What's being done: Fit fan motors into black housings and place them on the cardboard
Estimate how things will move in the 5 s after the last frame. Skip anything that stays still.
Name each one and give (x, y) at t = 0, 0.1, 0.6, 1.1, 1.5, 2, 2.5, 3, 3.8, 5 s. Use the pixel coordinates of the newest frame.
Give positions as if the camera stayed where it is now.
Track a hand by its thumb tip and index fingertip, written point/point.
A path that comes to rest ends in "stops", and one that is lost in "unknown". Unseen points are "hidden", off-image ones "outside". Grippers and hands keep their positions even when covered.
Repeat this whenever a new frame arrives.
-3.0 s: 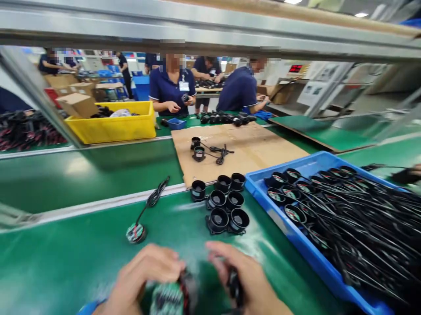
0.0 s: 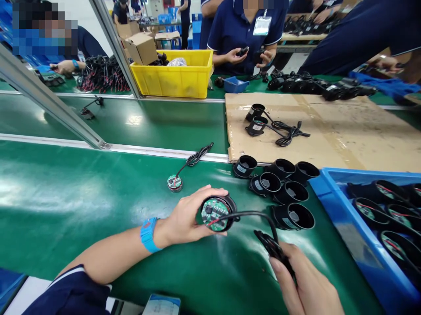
fan motor with circuit board and cable: (215, 214) (215, 208) (215, 209) (217, 215) (217, 211) (219, 220) (227, 191) (245, 111) (253, 103) (250, 107)
black round housing: (222, 213) (214, 210) (218, 211) (218, 217) (218, 213) (220, 222) (226, 194) (242, 116) (251, 108) (248, 112)
fan motor with circuit board and cable: (175, 183) (175, 183) (175, 183) (175, 183) (175, 183) (175, 183) (175, 183) (175, 183) (175, 183) (219, 225)
left hand: (225, 234)/(223, 195) (224, 235)/(223, 200) (222, 234)/(222, 197) (221, 235)/(222, 199) (222, 237)/(223, 204) (222, 236)/(223, 208) (228, 211)/(225, 180) (244, 128)/(240, 116) (240, 120)/(240, 109) (226, 245)/(224, 212)
right hand: (269, 256)/(265, 243) (268, 255)/(264, 241) (251, 239)/(245, 225) (252, 229)/(248, 218) (252, 228)/(249, 217) (257, 230)/(253, 220) (279, 222)/(272, 209) (304, 126)/(300, 122) (272, 122)/(272, 119) unknown

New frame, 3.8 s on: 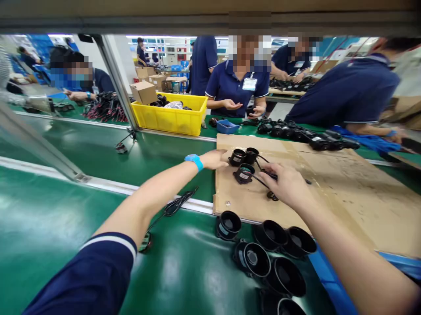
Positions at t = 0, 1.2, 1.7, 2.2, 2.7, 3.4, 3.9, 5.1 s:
fan motor with circuit board and cable: (145, 242) outside outside outside (191, 302) (183, 287) (188, 290) (200, 303)
black round housing: (228, 226) (228, 226) (227, 228) (188, 308) (186, 309) (190, 293) (188, 289) (198, 305)
fan motor with circuit board and cable: (121, 148) (121, 148) (121, 148) (121, 148) (121, 148) (121, 148) (121, 148) (136, 259)
left hand: (228, 166)/(228, 154) outside/(196, 301) (229, 252)/(231, 205) outside/(208, 296) outside/(201, 280) outside/(198, 260) (174, 240)/(181, 199) (134, 281)/(150, 262)

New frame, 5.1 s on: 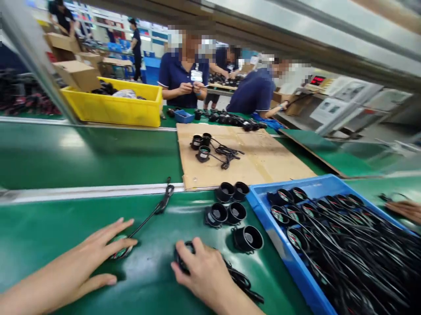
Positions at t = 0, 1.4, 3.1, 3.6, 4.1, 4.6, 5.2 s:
fan motor with circuit board and cable: (186, 255) (179, 277) (202, 141) (208, 139) (214, 138) stops
black round housing: (185, 257) (176, 279) (202, 143) (207, 142) (213, 141) stops
black round housing: (203, 154) (203, 154) (203, 154) (203, 154) (187, 184) (163, 294) (164, 260)
fan motor with circuit board and cable: (205, 150) (205, 150) (205, 150) (205, 150) (191, 182) (171, 297) (169, 265)
left hand: (123, 268)/(136, 246) (178, 306)/(178, 269) unknown
right hand: (179, 268)/(181, 250) (208, 281)/(207, 250) (190, 143)/(196, 140) (202, 137)/(207, 132) (190, 194)/(188, 172) (184, 309)/(182, 261) (186, 277)/(177, 267)

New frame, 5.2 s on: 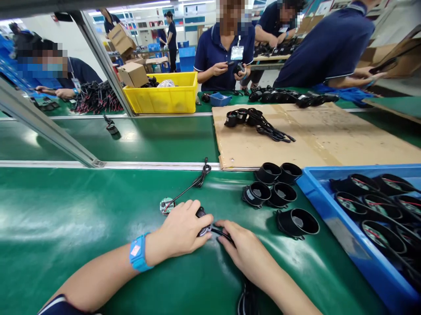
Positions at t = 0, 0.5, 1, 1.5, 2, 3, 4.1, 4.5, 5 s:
black round housing: (203, 220) (207, 233) (204, 223) (210, 240) (205, 228) (202, 225) (207, 228) (208, 233) (192, 212)
fan motor with circuit board and cable: (208, 225) (213, 235) (214, 226) (218, 242) (213, 229) (211, 227) (222, 232) (225, 237) (231, 224)
left hand: (211, 239)/(208, 224) (214, 242)/(211, 225) (196, 223)/(202, 207) (213, 243)/(212, 225) (211, 239)/(209, 220) (209, 235)/(209, 219) (203, 224)/(207, 213) (203, 236)/(208, 218) (193, 222)/(196, 205)
right hand: (222, 240)/(214, 231) (223, 240)/(214, 237) (230, 241)/(223, 239) (224, 242)/(218, 239) (223, 244)/(217, 237) (225, 243)/(215, 228) (218, 248)/(223, 217) (225, 252)/(223, 222) (241, 242)/(239, 220)

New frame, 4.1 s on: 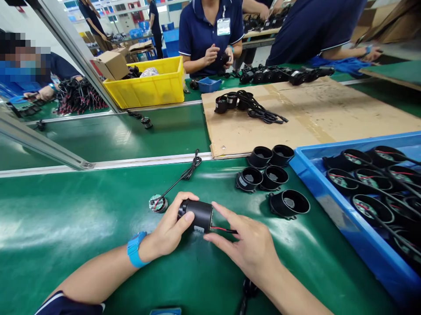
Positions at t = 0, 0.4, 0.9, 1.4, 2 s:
black round housing: (196, 216) (196, 222) (180, 203) (199, 207) (197, 200)
fan motor with circuit board and cable: (210, 219) (212, 223) (219, 210) (231, 225) (229, 223)
left hand: (191, 213)/(196, 202) (190, 225)/(196, 206) (181, 212)/(185, 196) (207, 225)/(202, 193) (227, 239)/(229, 210)
right hand: (208, 234)/(213, 204) (213, 238)/(212, 209) (229, 227)/(227, 206) (242, 230)/(238, 214) (229, 229)/(232, 214)

